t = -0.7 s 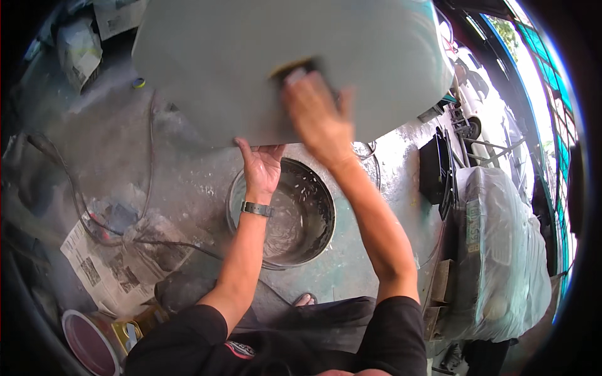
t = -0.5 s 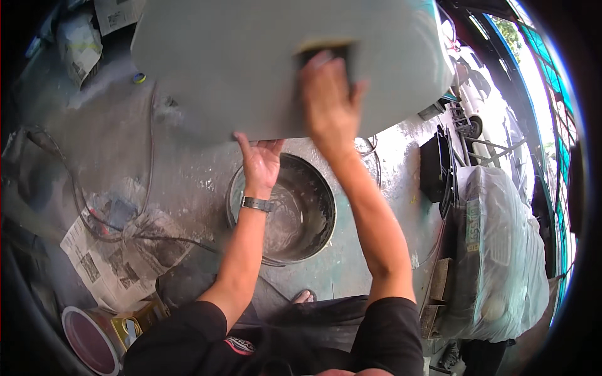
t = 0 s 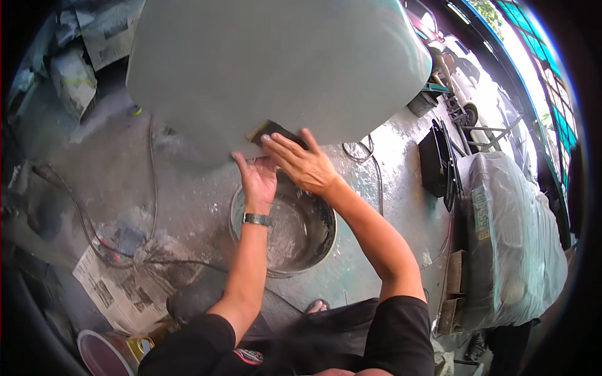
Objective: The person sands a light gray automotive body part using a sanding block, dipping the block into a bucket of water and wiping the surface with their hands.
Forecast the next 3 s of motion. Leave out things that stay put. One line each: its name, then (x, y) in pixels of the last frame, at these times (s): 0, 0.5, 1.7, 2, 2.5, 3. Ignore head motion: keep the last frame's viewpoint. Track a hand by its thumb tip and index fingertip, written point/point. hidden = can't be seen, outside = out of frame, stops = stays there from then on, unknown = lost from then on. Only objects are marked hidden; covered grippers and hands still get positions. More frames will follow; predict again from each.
black and yellow sanding block: (277, 139) (336, 89) (371, 68) (333, 110) (357, 83) (391, 76)
right hand: (284, 160)/(270, 141) (324, 126)/(323, 102) (325, 97)/(351, 71) (317, 122)/(334, 97) (324, 122)/(326, 101) (370, 89)/(385, 69)

